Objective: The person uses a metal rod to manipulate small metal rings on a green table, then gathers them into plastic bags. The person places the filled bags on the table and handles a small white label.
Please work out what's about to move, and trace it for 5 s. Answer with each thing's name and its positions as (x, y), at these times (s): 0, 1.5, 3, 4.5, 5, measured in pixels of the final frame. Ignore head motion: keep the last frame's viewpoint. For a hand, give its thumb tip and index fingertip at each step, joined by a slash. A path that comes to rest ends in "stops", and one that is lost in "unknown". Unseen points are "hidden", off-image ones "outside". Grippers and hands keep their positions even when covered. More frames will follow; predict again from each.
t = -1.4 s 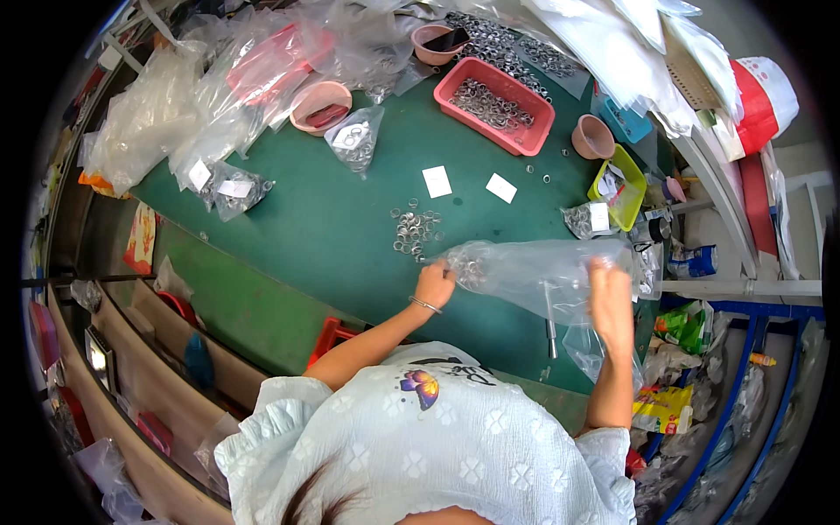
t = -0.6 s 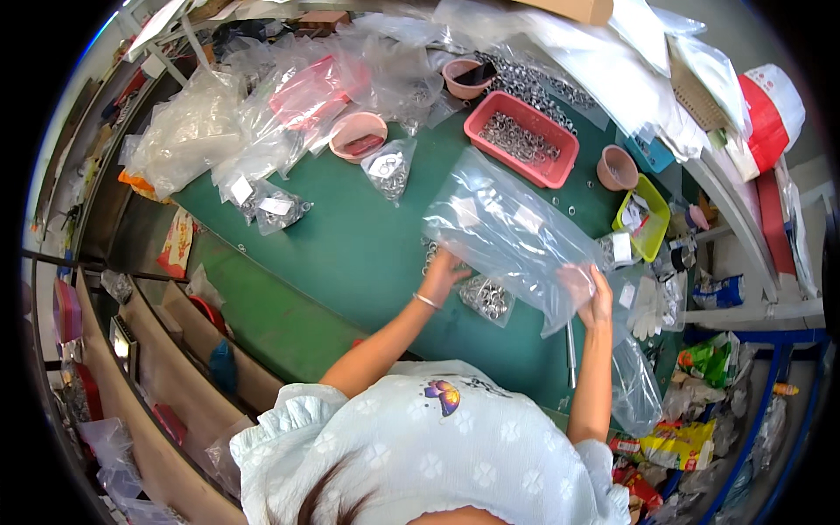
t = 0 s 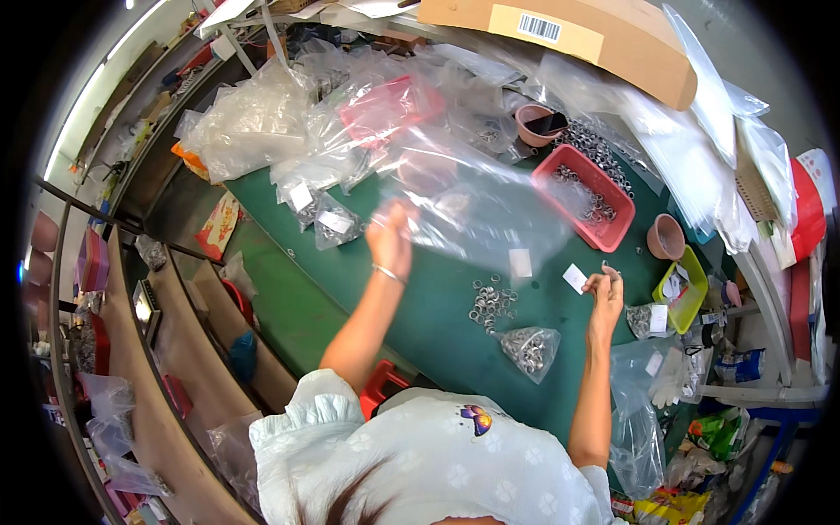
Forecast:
left hand: (398, 205)/(398, 200) (483, 341)/(512, 302) (507, 319)/(510, 303) (534, 330)/(540, 311) (515, 337)/(523, 322)
right hand: (600, 279)/(599, 272) (542, 363)/(542, 363) (555, 347)/(554, 344) (560, 355)/(566, 348) (558, 374)/(571, 364)

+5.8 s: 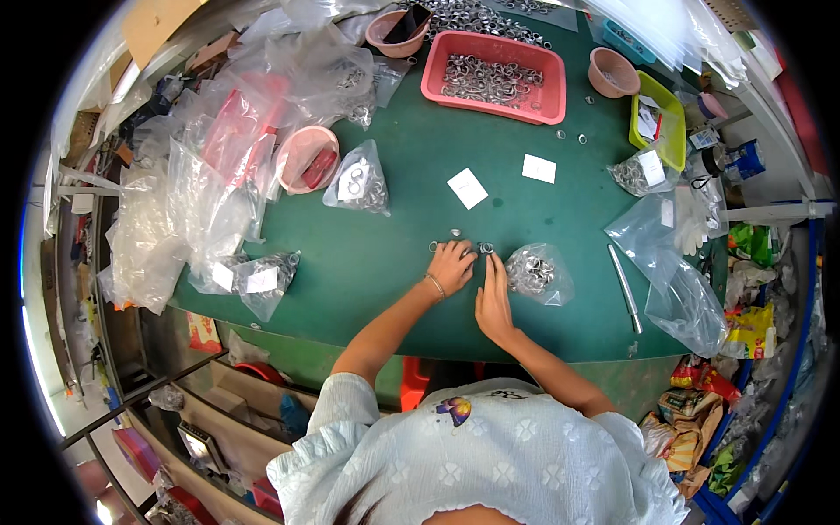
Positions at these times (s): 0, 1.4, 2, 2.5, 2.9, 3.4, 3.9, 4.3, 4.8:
loose metal rings: (466, 249) (542, 256) (451, 252) stops
left hand: (472, 271)/(476, 254) (561, 259)/(560, 249) (548, 289)/(556, 275) (532, 275)/(519, 231) (523, 278)/(521, 234) (516, 277)/(520, 236) (515, 282)/(516, 237) (517, 280)/(510, 233) (517, 283)/(509, 238)
right hand: (482, 288)/(490, 259) (548, 303)/(547, 297) (550, 312)/(545, 305) (574, 237)/(578, 234) (523, 172)/(554, 172) (530, 171)/(555, 176) (535, 173)/(556, 179) (534, 173)/(552, 180) (536, 172)/(545, 176)

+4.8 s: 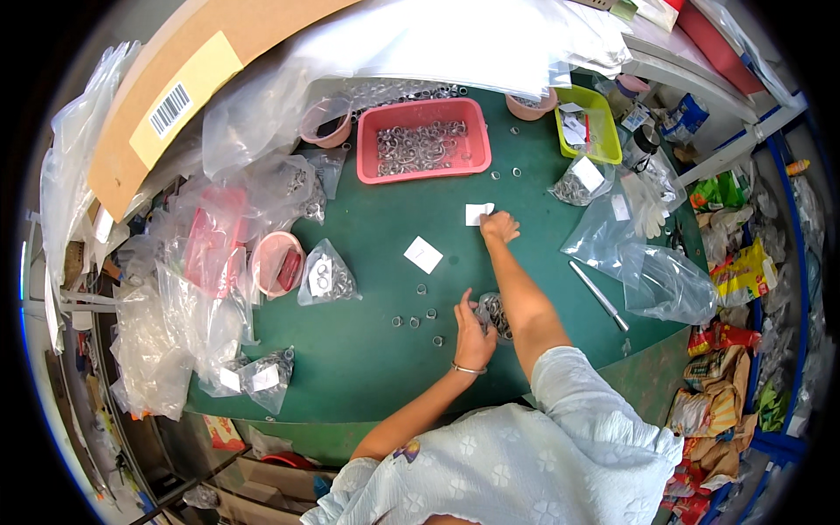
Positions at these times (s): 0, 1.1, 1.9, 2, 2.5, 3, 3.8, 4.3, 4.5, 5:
small bag of metal rings: (493, 315) (502, 319) stops
left hand: (488, 328)/(468, 291) (471, 331)/(458, 319) (460, 332)/(447, 305) (454, 337)/(445, 318) (440, 301)/(439, 305) (512, 319)/(510, 315) (489, 328)/(486, 312) (493, 331)/(489, 317) stops
right hand: (484, 218)/(493, 218) (597, 142)/(599, 135) (546, 296)/(539, 295) (546, 306)/(540, 304) (533, 320)/(534, 309) (532, 321)/(527, 312) (435, 272)/(447, 247) (420, 270)/(435, 245) (424, 266)/(440, 242) (427, 256)/(432, 248)

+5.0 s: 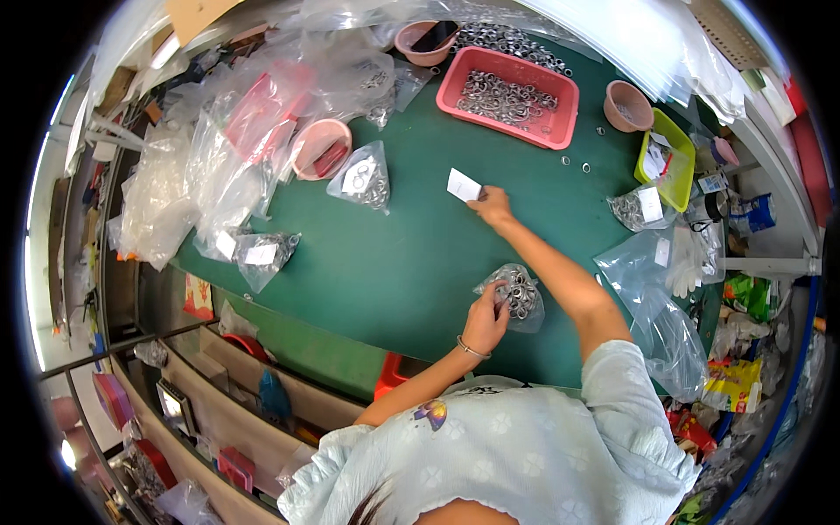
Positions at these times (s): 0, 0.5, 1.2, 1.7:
small bag of metal rings: (516, 295) (516, 289) (519, 300) (504, 375)
white paper label: (463, 185) (538, 315) (526, 323) (500, 374)
left hand: (503, 303)/(504, 284) (499, 294)/(495, 273) (499, 295)/(497, 274) (477, 435)/(470, 440)
right hand: (466, 204)/(473, 199) (540, 305)/(546, 305) (530, 294)/(536, 280) (555, 300)/(578, 274)

